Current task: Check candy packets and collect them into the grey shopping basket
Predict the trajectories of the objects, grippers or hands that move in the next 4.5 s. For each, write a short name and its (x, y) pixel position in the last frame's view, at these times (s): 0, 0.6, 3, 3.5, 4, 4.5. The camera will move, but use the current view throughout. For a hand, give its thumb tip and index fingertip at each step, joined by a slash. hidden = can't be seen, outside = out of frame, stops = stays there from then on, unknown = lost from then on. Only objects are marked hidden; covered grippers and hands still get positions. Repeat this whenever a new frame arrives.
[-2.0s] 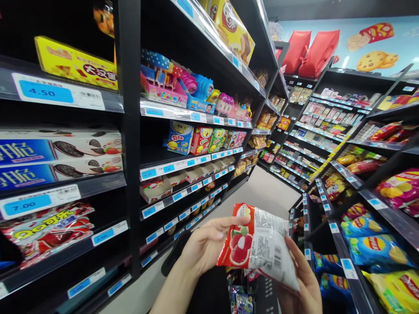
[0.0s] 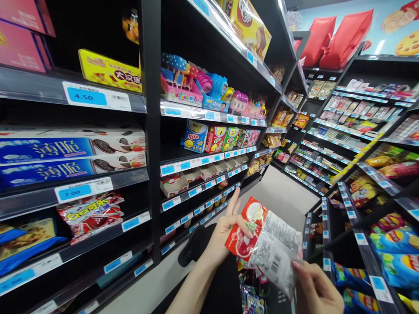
red and white QQ gummy candy packet: (265, 242) (274, 241) (259, 255) hidden hidden hidden
red and white QQ gummy candy packet: hidden hidden (202, 187) (262, 236) (265, 258) (274, 258)
left hand: (254, 227)/(250, 239) (255, 230)/(262, 216) (201, 186)/(198, 189) (257, 241)/(257, 244) (255, 265)/(261, 226) (261, 250)/(261, 238)
right hand: (303, 270)/(295, 271) (295, 258)/(301, 254) (257, 281)/(252, 287) (297, 246)/(284, 217) (295, 282)/(293, 241) unknown

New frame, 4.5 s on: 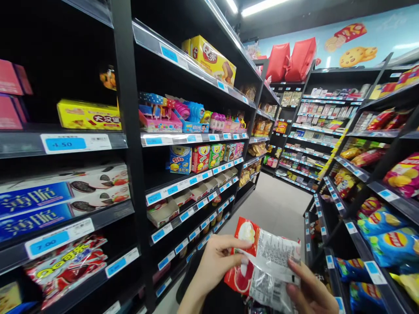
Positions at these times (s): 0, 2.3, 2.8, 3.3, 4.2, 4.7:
red and white QQ gummy candy packet: (263, 264) (279, 258) (263, 259) (265, 252) (264, 260) (261, 248)
left hand: (251, 260)/(250, 248) (252, 246)/(254, 244) unknown

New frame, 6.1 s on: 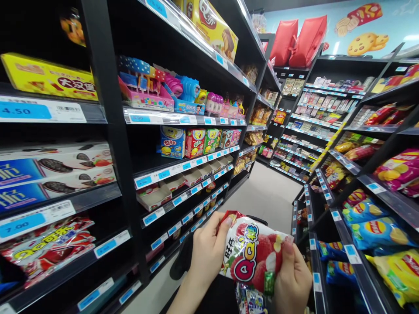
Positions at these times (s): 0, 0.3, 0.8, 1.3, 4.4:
red and white QQ gummy candy packet: (252, 254) (251, 253) (241, 247) (203, 250) (255, 252)
left hand: (228, 219)/(232, 227) (228, 218)/(230, 229) (218, 213)/(223, 224) unknown
right hand: (286, 240)/(272, 243) (284, 238)/(271, 240) (261, 264)/(251, 267) (171, 285)/(179, 288) unknown

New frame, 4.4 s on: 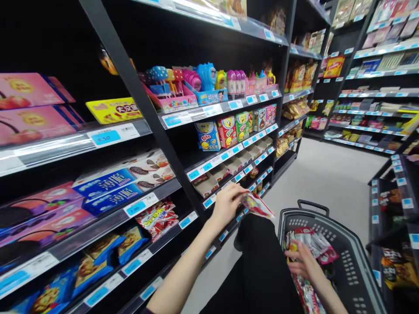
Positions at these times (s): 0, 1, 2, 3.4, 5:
red and white QQ gummy candy packet: (257, 206) (287, 224) (272, 247) (304, 248) (308, 275)
left hand: (242, 192)/(247, 193) (273, 231)/(270, 191) (256, 221)/(247, 230) (276, 267)/(284, 210) (279, 243)/(268, 235)

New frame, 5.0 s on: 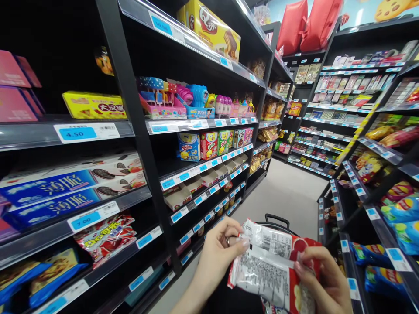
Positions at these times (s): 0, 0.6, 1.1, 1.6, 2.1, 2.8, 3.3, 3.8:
red and white QQ gummy candy packet: (272, 265) (274, 247) (269, 245) (276, 248) (279, 268) (247, 225) (250, 243) (249, 239)
left hand: (252, 241)/(243, 238) (248, 231)/(252, 229) (239, 222)/(230, 243) (253, 229)/(282, 242) (280, 300)/(286, 256) (236, 237)/(207, 196) (234, 238)/(230, 248) (236, 227)/(239, 222)
right hand: (297, 259)/(300, 263) (308, 268)/(297, 241) (292, 251)/(285, 246) (302, 250)/(296, 248) (289, 239)/(283, 225) (272, 245)/(272, 243) (274, 249)/(275, 258) (286, 244)/(282, 237)

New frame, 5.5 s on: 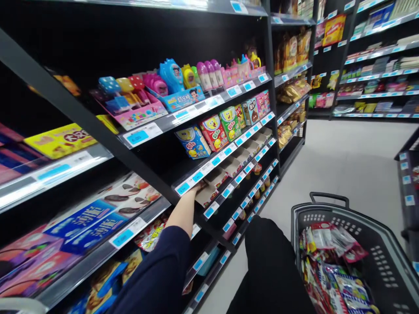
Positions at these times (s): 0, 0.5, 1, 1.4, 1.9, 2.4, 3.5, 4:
red and white QQ gummy candy packet: hidden hidden (221, 209) (227, 258) outside outside outside (256, 236)

